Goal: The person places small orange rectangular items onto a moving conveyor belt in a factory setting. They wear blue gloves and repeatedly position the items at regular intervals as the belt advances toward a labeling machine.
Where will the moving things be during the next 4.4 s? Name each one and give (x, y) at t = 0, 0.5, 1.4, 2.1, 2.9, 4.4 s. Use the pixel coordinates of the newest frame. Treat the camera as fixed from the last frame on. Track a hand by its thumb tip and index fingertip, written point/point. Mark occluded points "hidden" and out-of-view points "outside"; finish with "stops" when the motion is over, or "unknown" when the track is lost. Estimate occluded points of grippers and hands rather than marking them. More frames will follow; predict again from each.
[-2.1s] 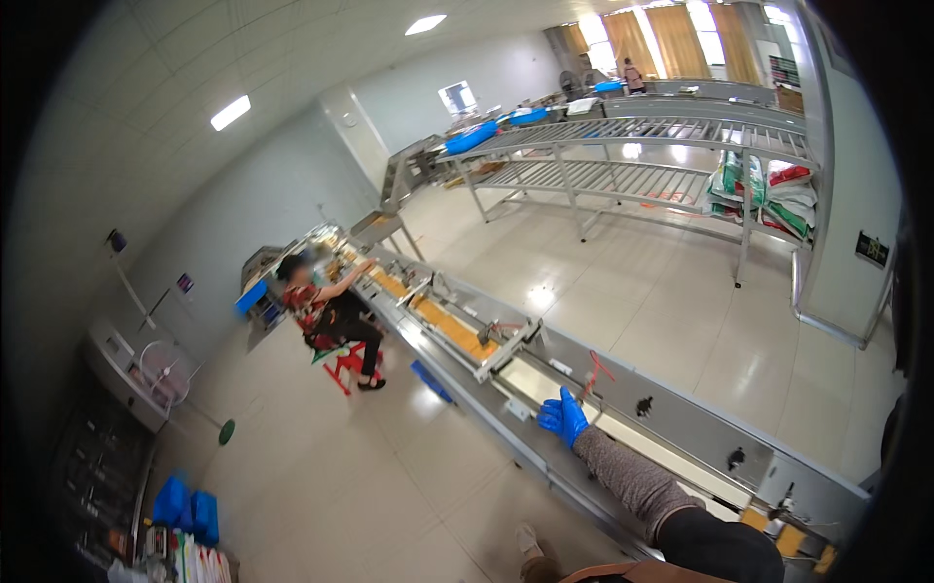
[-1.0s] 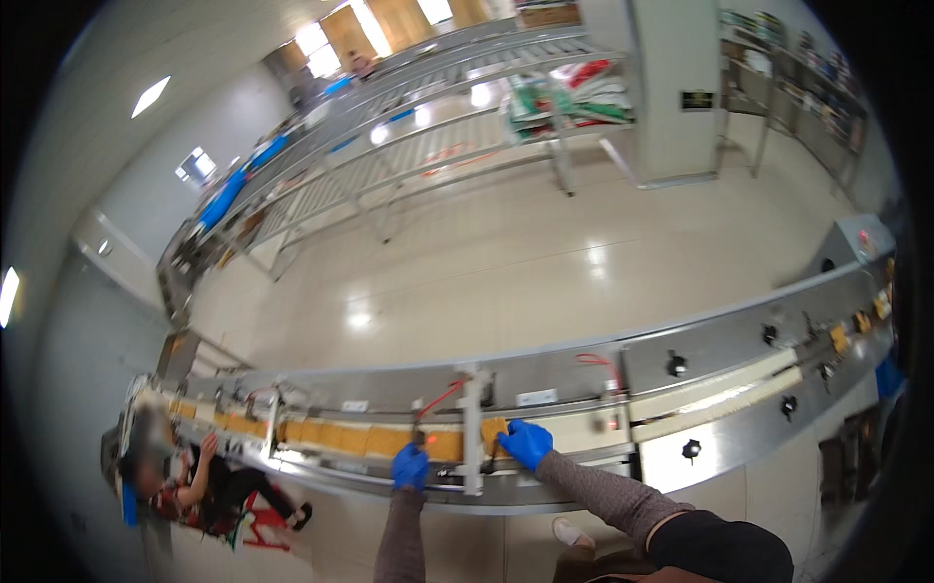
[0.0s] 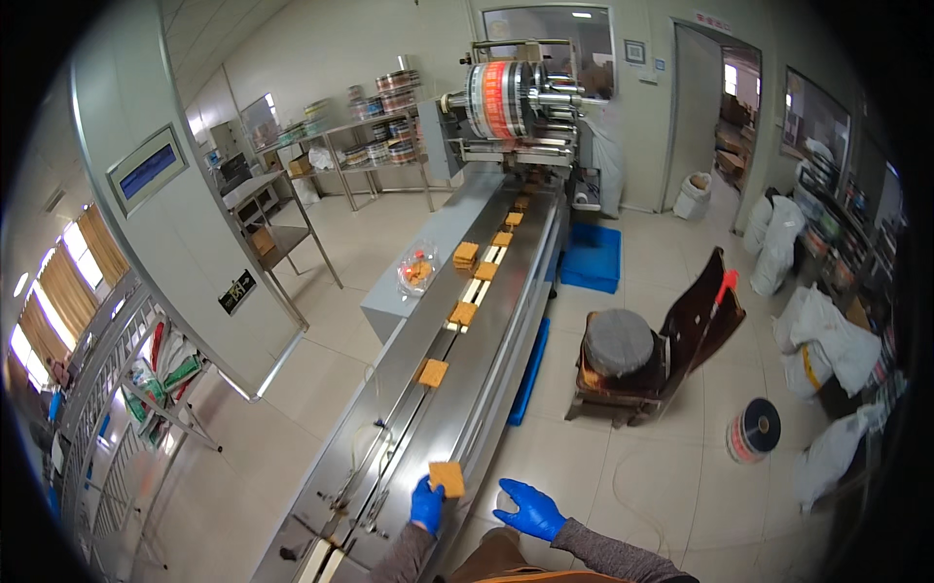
orange square cracker: (447, 478) (457, 349) hidden hidden hidden hidden
stack of orange square crackers: (466, 255) (466, 255) (460, 266) (467, 256) (493, 260) hidden
left hand: (442, 486)/(440, 473) (445, 350)/(445, 342) (498, 320)/(475, 325) (471, 277)/(453, 272) (502, 273)/(484, 265) (534, 289)/(511, 285)
right hand: (497, 514)/(505, 482) (593, 374)/(596, 369) (462, 283)/(451, 265) (493, 285)/(478, 263) (513, 230)/(511, 216) (515, 250)/(509, 229)

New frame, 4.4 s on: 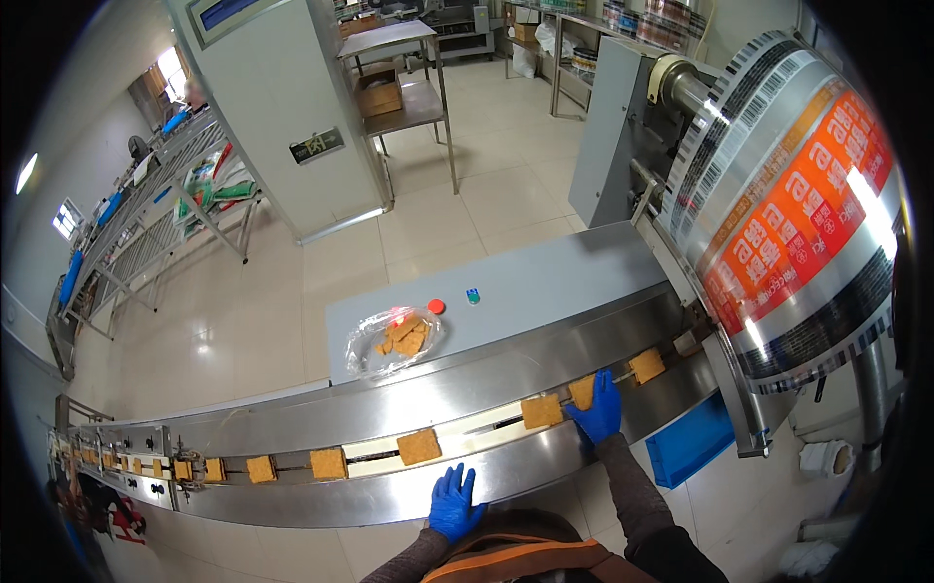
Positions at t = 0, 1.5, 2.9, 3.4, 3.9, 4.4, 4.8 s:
left hand: (485, 504)/(472, 472) (342, 511)/(305, 517) (411, 419)/(377, 390) (559, 393)/(550, 353) (552, 455)/(554, 416) (460, 502)/(448, 474) (455, 502)/(438, 473)
right hand: (573, 408)/(603, 371) (582, 437)/(605, 406) (567, 441)/(581, 411) (569, 444)/(582, 413) (571, 445)/(579, 412) (636, 373)/(654, 356) (617, 385)/(627, 372)

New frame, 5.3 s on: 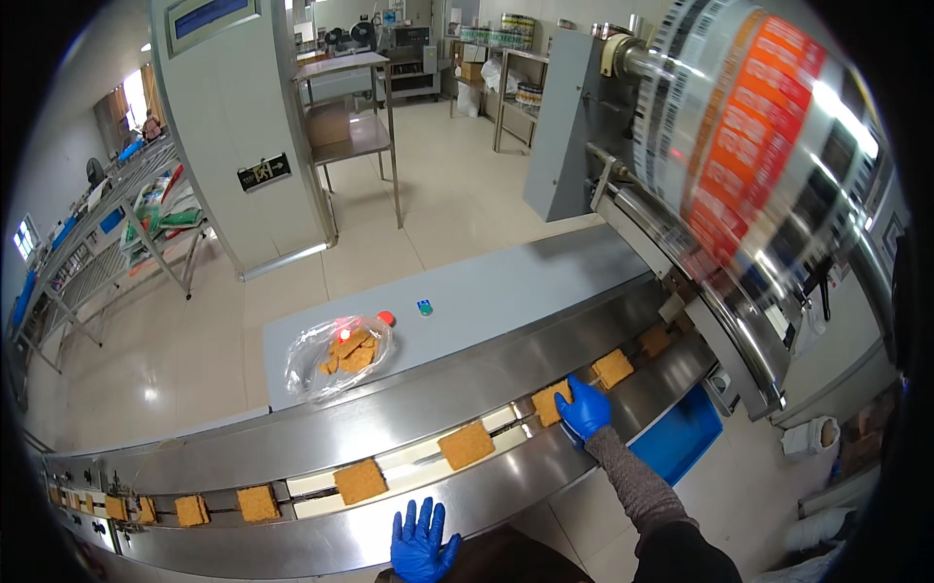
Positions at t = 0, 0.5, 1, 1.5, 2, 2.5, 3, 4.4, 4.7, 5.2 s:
left hand: (459, 539)/(443, 509) (449, 544)/(423, 518) (384, 535)/(345, 508) (369, 463)/(306, 456) (330, 468)/(274, 459) (341, 468)/(333, 470) (341, 482)/(309, 470) (291, 505)/(268, 493) (282, 517)/(267, 509) (265, 501)/(230, 498)
right hand: (559, 396)/(572, 378) (552, 385)/(559, 383) (546, 382)/(560, 369) (540, 387)/(551, 383) (545, 387)/(552, 390) (531, 375)/(535, 374) (525, 383)/(528, 384) (525, 384)/(530, 382) (537, 379)/(538, 383) (547, 380)/(552, 379)

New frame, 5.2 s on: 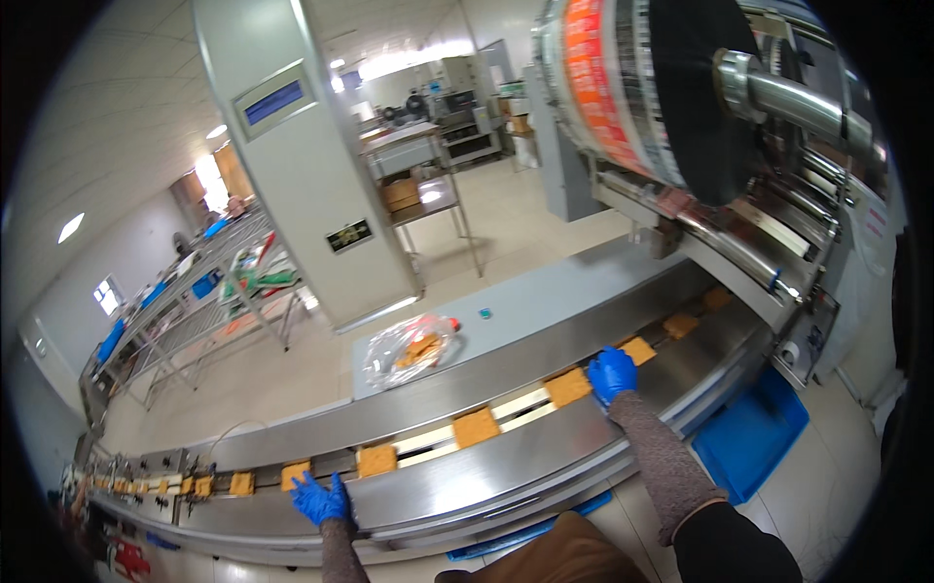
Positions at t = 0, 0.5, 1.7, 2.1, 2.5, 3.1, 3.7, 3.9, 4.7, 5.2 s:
right hand: (598, 363)/(604, 363) (607, 358)/(617, 354) (604, 362)/(612, 355) (606, 358)/(618, 350) (605, 360)/(614, 357) (608, 357)/(614, 354) (612, 355)/(621, 347) stops

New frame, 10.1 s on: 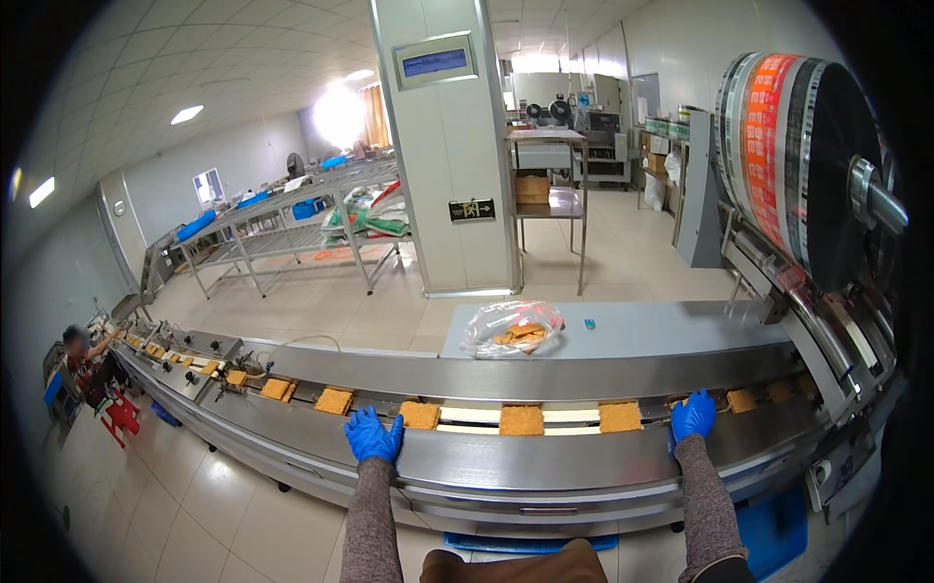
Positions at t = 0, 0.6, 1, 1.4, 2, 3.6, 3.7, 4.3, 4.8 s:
left hand: (401, 420)/(368, 407) (398, 422)/(371, 407) (400, 419)/(360, 406) (430, 418)/(379, 395) (482, 422)/(443, 397) (462, 428)/(439, 410) (459, 425)/(431, 410) (461, 429)/(440, 414) (458, 428)/(430, 416)
right hand: (684, 401)/(694, 397) (680, 404)/(688, 406) (680, 403)/(687, 404) stops

